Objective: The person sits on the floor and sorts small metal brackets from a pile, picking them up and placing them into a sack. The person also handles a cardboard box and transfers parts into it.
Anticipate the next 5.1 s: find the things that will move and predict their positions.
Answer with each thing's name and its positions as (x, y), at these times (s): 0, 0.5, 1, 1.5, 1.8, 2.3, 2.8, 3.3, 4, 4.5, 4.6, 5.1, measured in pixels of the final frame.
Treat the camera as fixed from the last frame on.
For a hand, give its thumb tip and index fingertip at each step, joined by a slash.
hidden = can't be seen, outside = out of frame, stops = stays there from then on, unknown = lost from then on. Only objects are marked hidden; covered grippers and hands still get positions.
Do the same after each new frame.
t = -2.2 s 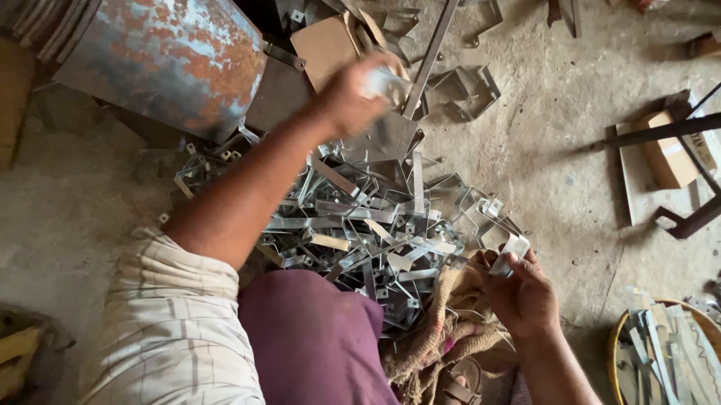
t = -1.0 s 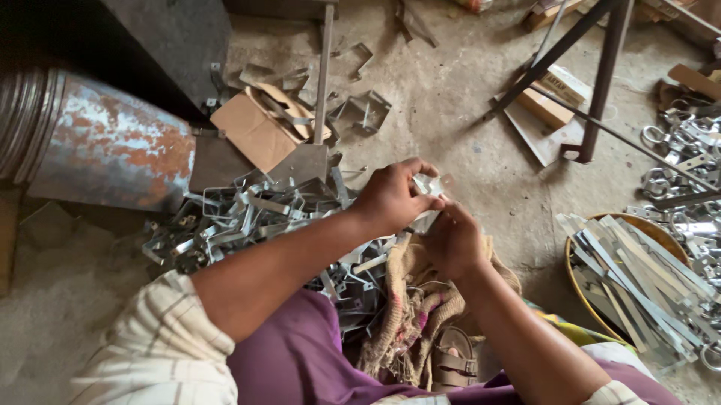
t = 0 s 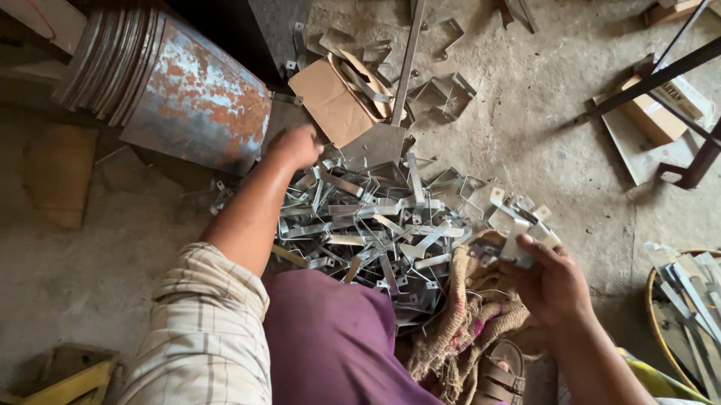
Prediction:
bunch of bent metal brackets: (516, 234) (514, 237) (514, 227) (493, 245) (519, 237) (500, 241) (505, 234) (507, 237) (518, 231) (697, 249) (720, 262) (699, 247)
bent metal bracket: hidden hidden hidden hidden (273, 182) (452, 186) hidden hidden hidden hidden hidden hidden
bent metal bracket: hidden hidden hidden hidden hidden hidden hidden (378, 180) (502, 219) hidden hidden hidden
left hand: (324, 147)/(316, 134) (309, 145)/(310, 141) (495, 232)/(511, 209) (452, 241)/(450, 222) (271, 176)/(266, 165) (441, 194)/(429, 197) (402, 203)/(387, 189) (371, 184)/(367, 183) (508, 239)/(485, 223) (550, 170)/(537, 169) (512, 185)/(511, 182) (458, 207)/(460, 207)
right hand: (528, 237)/(519, 227) (526, 244)/(517, 229) (526, 234)/(518, 224) (492, 250)/(490, 249) (524, 238)/(520, 247) (504, 245)/(495, 237) (507, 240)/(502, 242) (509, 238)/(502, 244) (519, 245)/(498, 228) (717, 270)/(709, 263) outside (713, 251)/(709, 250)

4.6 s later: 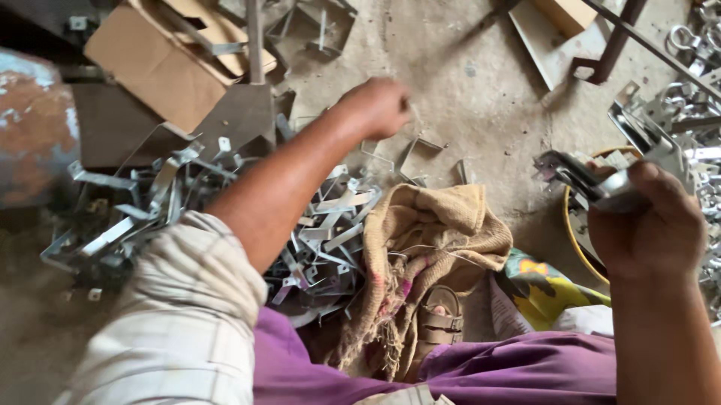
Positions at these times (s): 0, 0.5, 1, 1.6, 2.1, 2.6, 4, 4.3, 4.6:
bunch of bent metal brackets: (625, 166) (603, 152) (528, 155) (520, 145) (519, 137) (507, 143) (544, 241) (547, 241) (542, 232)
bent metal bracket: (377, 152) (377, 152) (425, 134) (482, 137) (483, 132) (481, 132) hidden hidden hidden
left hand: (406, 116)/(406, 110) (369, 145)/(372, 143) (425, 115)/(427, 121) (480, 137)/(481, 142) (484, 131)/(481, 136) (484, 143)/(478, 145) (327, 75)/(327, 64) (315, 80)/(314, 66) (306, 89)/(301, 77)
right hand: (646, 175)/(642, 178) (617, 155)/(613, 155) (513, 162)/(513, 162) (500, 158)/(496, 149) (501, 152)/(498, 142) (499, 160)/(489, 148) (561, 246)/(555, 248) (566, 251)/(559, 254) (556, 240)/(549, 241)

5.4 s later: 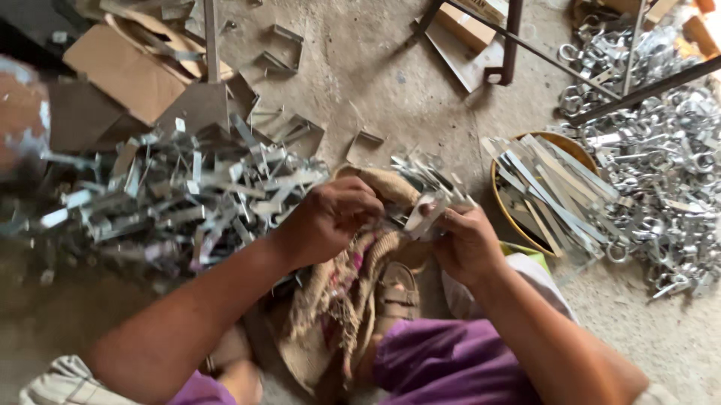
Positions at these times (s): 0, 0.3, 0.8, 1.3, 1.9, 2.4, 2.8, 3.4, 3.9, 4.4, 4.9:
bunch of bent metal brackets: (426, 200) (459, 310) outside outside outside outside outside outside outside outside outside
white sack with yellow-green print: (513, 287) (513, 287) (513, 287) (513, 287) (513, 287) (513, 287) (515, 308) (520, 340) (528, 364) (527, 376) (531, 382)
left hand: (367, 219)/(375, 215) (403, 317)/(419, 315) outside/(509, 402) outside outside outside outside (533, 366)/(531, 329) (555, 382)/(604, 360) (543, 399)/(607, 377) outside
right hand: (441, 209)/(428, 212) (489, 316)/(463, 307) outside outside outside outside outside outside outside outside outside

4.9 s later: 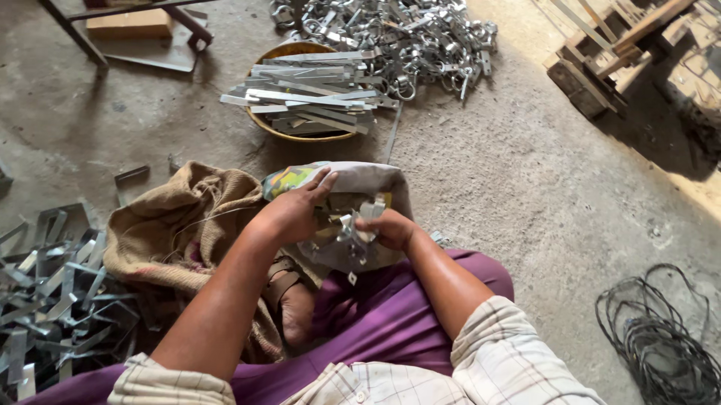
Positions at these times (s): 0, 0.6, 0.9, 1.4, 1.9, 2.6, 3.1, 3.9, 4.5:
bunch of bent metal brackets: (358, 228) (349, 242) (370, 216) (343, 232) (352, 205) (324, 197) (327, 204) (332, 213) (331, 210)
white sack with yellow-green print: (347, 214) (346, 211) (342, 217) (351, 211) (354, 199) (351, 185) (350, 185) (339, 179) (337, 179)
left hand: (321, 227)/(336, 170) (333, 216)/(335, 171) (306, 217)/(324, 167) (332, 199)/(335, 190) (349, 167)/(372, 151) (298, 181)/(316, 150) (315, 190)/(329, 164) (300, 192)/(319, 157) (302, 194)/(315, 160)
right hand: (357, 219)/(347, 216) (336, 243)/(330, 234) (368, 198)/(359, 202) (334, 205)/(329, 213) (355, 174)/(352, 176) (324, 177)/(340, 169) (326, 191)/(337, 181) (327, 178)/(334, 170) (340, 166)/(352, 158)

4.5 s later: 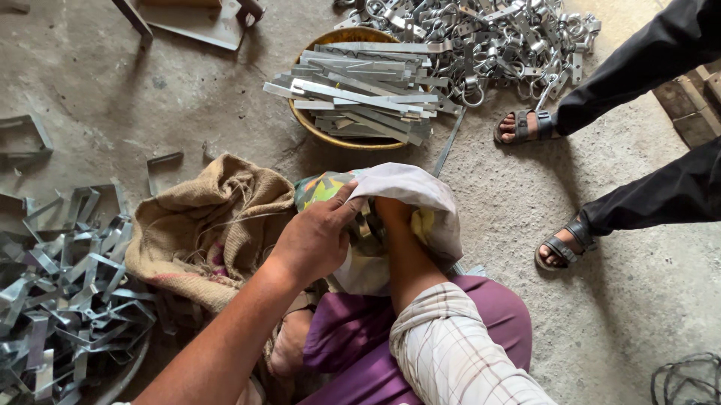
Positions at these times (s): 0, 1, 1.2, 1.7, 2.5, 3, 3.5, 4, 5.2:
bunch of bent metal brackets: (366, 225) (368, 228) (361, 227) (360, 230) (357, 238) (310, 331) hidden hidden hidden
white sack with yellow-green print: (385, 223) (385, 223) (384, 218) (387, 218) (396, 201) (348, 226) (326, 214) stops
left hand: (343, 234)/(362, 197) (341, 237)/(364, 200) (337, 219)/(353, 183) (346, 251)/(363, 201) (307, 282)/(318, 232) (87, 343)/(69, 335) outside outside outside
right hand: (383, 179)/(397, 170) (379, 180)/(394, 164) (351, 197)/(353, 175) (360, 197)/(364, 173) (356, 254)/(330, 229) (246, 314)/(210, 274) (138, 386)/(87, 354) (241, 280)/(223, 295) (75, 302)/(66, 283)

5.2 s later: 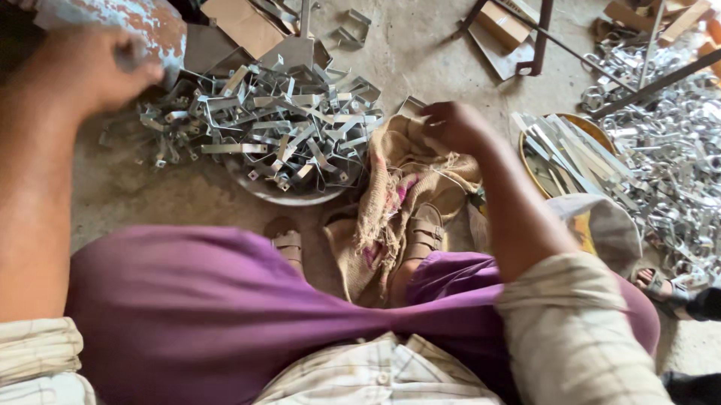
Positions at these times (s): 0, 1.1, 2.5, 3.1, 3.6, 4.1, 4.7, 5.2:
brown burlap sack: (400, 191) (418, 186) (399, 199) stops
bent metal bracket: hidden (361, 173) (440, 65) (393, 156) (371, 199) (365, 191) (359, 189) (389, 218)
bent metal bracket: hidden hidden hidden (311, 81) (290, 131) (345, 169) hidden hidden
bent metal bracket: hidden hidden hidden hidden hidden hidden (268, 141) (277, 123)
left hand: (161, 80)/(146, 53) (363, 181)/(366, 177) (424, 74)/(418, 71) (320, 89)/(321, 96) (300, 139)/(299, 147) (349, 168)/(346, 177) (274, 134)/(274, 136) (287, 131)/(286, 133)
right hand: (425, 131)/(422, 116) (401, 206)/(403, 208) (458, 82)/(449, 76) (339, 208)/(343, 201) (396, 212)/(396, 210) (369, 200)/(367, 194) (361, 224)/(372, 217) (385, 190)/(386, 186)

